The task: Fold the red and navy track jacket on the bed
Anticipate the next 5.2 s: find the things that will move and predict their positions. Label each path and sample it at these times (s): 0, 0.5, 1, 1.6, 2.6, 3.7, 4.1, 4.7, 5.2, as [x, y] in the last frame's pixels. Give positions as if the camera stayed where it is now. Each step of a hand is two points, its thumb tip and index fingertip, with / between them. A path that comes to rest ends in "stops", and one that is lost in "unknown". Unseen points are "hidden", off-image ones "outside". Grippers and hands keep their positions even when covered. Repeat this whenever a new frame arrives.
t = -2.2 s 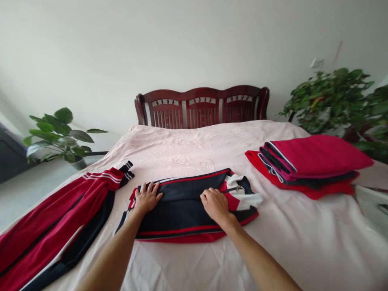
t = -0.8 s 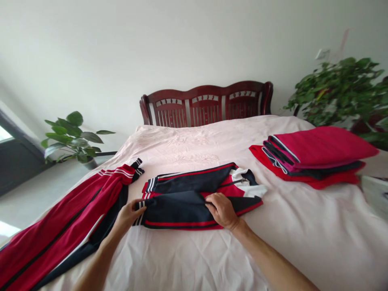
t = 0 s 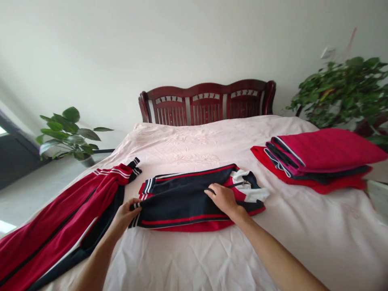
left hand: [143, 207]/[141, 204] [143, 203]/[143, 198] [141, 194]/[139, 196] [173, 195]/[172, 190] [211, 214]/[215, 202] [148, 190]/[143, 187] [142, 194]/[136, 194] [134, 204]/[133, 204] unknown
right hand: [207, 191]/[209, 192] [210, 191]/[210, 192] [199, 217]/[194, 196] [204, 172]/[204, 177] [234, 162]/[231, 165] [234, 213]/[216, 199] [238, 213]/[223, 203] [207, 189]/[206, 188] [220, 184]/[216, 182]

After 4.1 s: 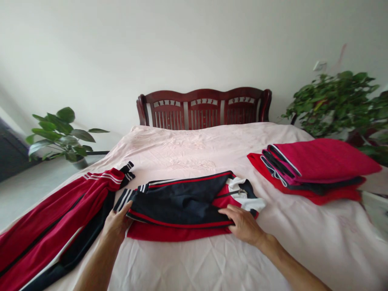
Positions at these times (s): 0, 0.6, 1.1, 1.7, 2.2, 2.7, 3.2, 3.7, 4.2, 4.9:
red and navy track jacket: [188, 207] [186, 206] [187, 206] [187, 207] [186, 207] [188, 206] [192, 204] [191, 207] [208, 203] [211, 204]
left hand: [133, 201]/[126, 201] [124, 212]/[123, 212] unknown
right hand: [233, 223]/[218, 212] [202, 196]/[201, 196] [215, 191]/[211, 189] [229, 216]/[228, 216] [224, 205]/[223, 208] [219, 202]/[215, 194] [177, 203]/[175, 187] [174, 208]/[173, 195] [199, 183]/[191, 184] [211, 188]/[211, 177]

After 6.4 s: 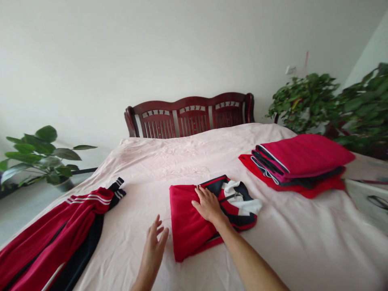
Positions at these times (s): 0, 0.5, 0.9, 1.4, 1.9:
red and navy track jacket: [206, 217] [195, 222] [177, 237] [201, 226] [197, 231]
left hand: [167, 226]/[161, 215] [171, 219]/[171, 213] [166, 213]/[162, 200] [223, 269]/[225, 239] outside/[229, 245]
right hand: [194, 201]/[195, 188] [185, 203]/[187, 194] [182, 201]/[170, 200] [219, 194]/[211, 188] [177, 216]/[174, 202]

